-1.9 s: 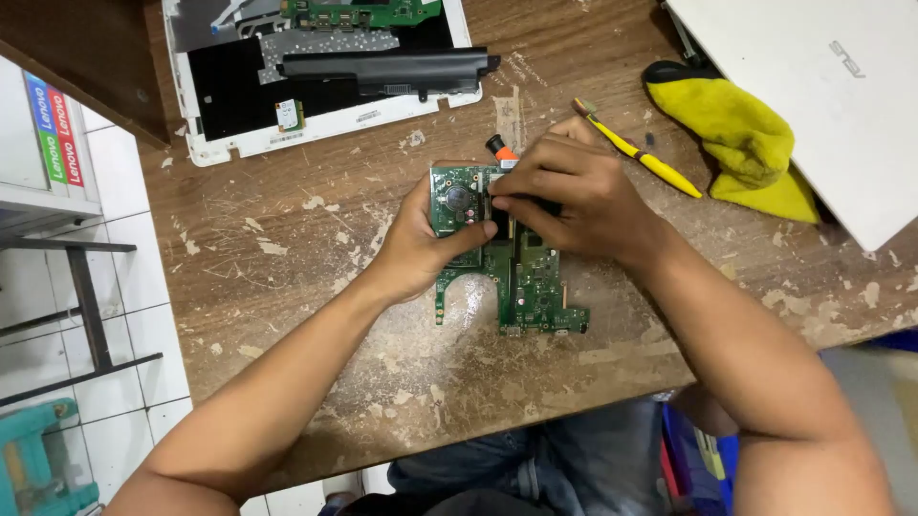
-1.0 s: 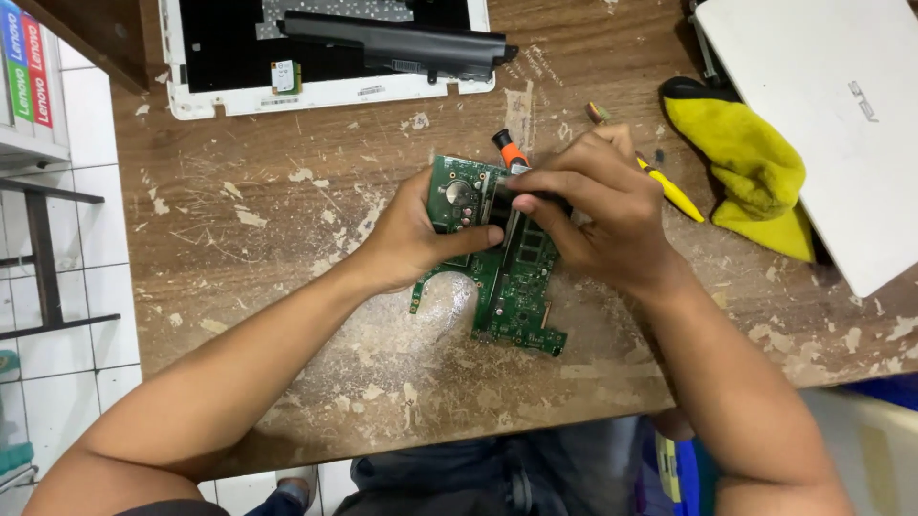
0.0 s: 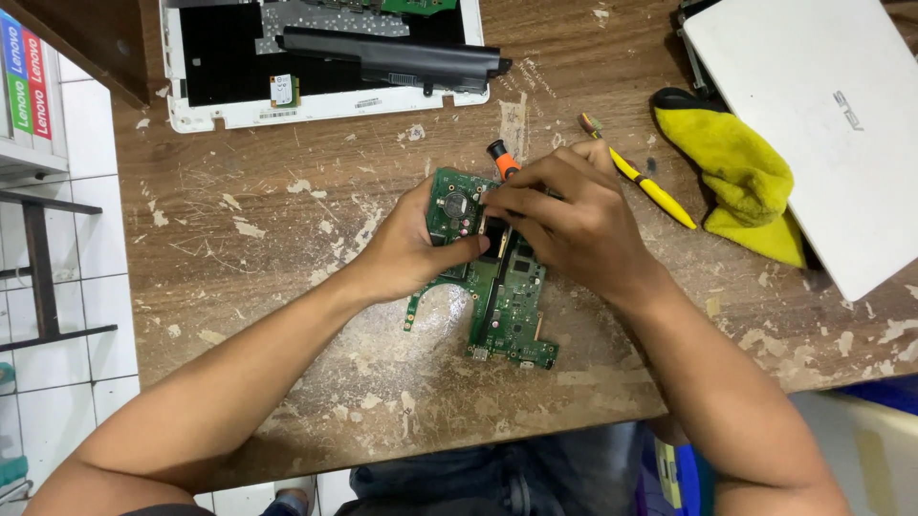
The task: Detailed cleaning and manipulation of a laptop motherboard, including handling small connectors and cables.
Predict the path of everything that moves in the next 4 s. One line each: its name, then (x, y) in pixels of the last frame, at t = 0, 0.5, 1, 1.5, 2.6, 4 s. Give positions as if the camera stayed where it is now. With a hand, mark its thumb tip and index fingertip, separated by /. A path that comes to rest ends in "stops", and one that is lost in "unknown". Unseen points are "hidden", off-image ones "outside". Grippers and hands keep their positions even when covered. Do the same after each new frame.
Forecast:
slim black hand tool: (545, 192) (542, 220) (539, 229) hidden hidden (541, 210)
left hand: (484, 244)/(488, 203) (482, 245)/(490, 202) (484, 247)/(491, 199) (478, 239)/(483, 194) (479, 236)/(482, 194) (486, 233)/(485, 183)

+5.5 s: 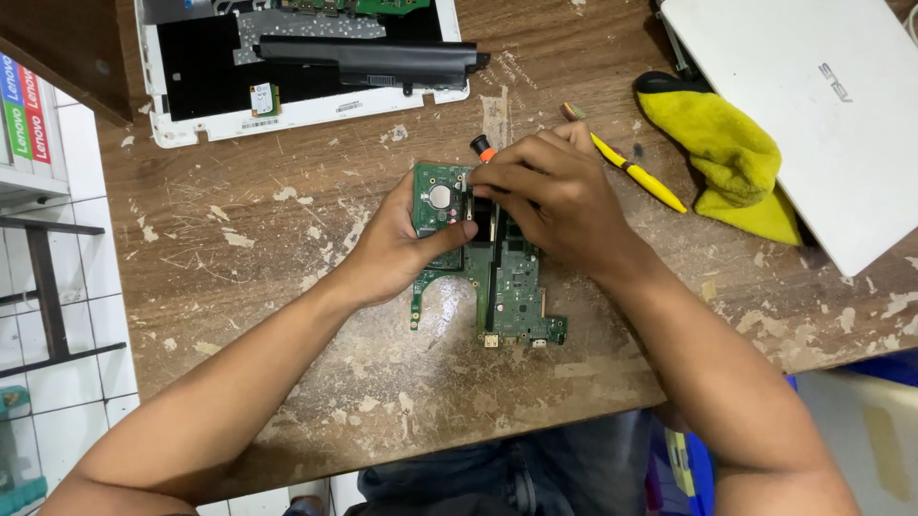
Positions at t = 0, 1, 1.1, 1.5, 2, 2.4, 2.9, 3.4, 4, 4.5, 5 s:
slim black hand tool: hidden hidden hidden (528, 183) (527, 193) (524, 203) (525, 200) (523, 214) (529, 182) (522, 151) (526, 150)
right hand: (477, 185)/(472, 182) (478, 185)/(473, 186) (482, 182)/(479, 179) (486, 176)/(485, 170) (479, 186)/(478, 180) (475, 204)/(473, 196) (475, 189)/(468, 182) (473, 212)/(465, 202) (486, 181)/(481, 171) (514, 158)/(499, 147) (502, 175)/(513, 133)

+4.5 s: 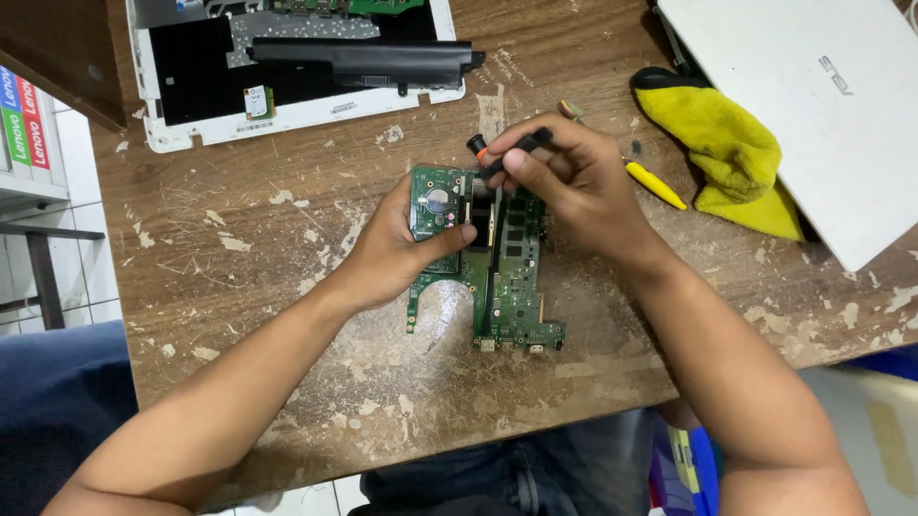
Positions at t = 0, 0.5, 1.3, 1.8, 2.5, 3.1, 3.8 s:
slim black hand tool: (516, 152) (521, 151) (503, 171) (503, 178) (502, 187) (511, 194) (517, 183)
right hand: (508, 159)/(493, 148) (498, 176)/(507, 133) (491, 191)/(492, 160) (476, 196)/(472, 181) (474, 192)/(467, 170) (470, 197)/(458, 170) (480, 186)/(456, 146)

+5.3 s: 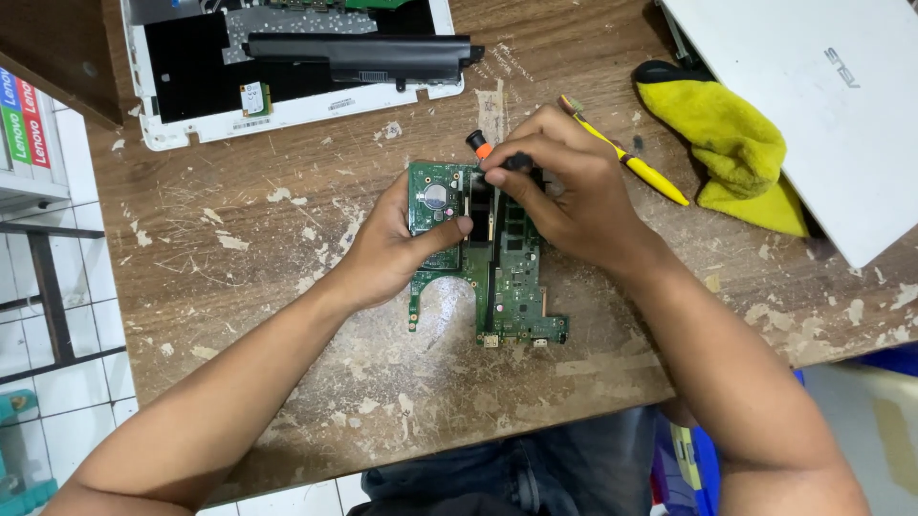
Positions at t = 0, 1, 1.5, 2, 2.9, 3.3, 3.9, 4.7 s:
slim black hand tool: (522, 166) (518, 176) (518, 180) (517, 180) (517, 179) (517, 180) (516, 196) (518, 193)
right hand: (487, 167)/(484, 165) (479, 177)/(474, 175) (478, 181)/(474, 180) (479, 180)/(473, 179) (476, 180)/(469, 176) (478, 179)/(471, 177) (472, 200)/(466, 198) (476, 189)/(470, 184)

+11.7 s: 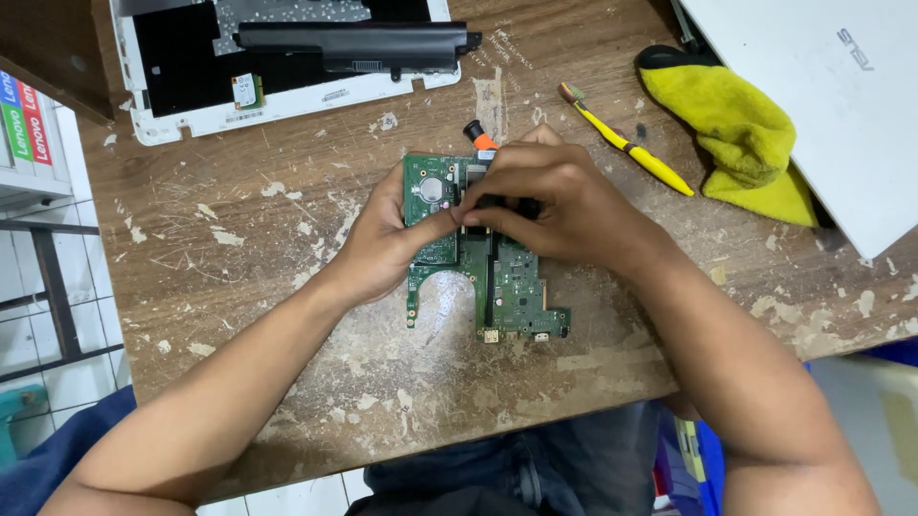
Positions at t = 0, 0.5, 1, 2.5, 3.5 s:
slim black hand tool: (516, 206) (514, 205) (516, 206) (510, 199) (503, 191)
right hand: (463, 213)/(461, 205) (462, 221)/(463, 213) (463, 226)/(466, 216) (459, 210)/(471, 185) (460, 204)/(471, 181)

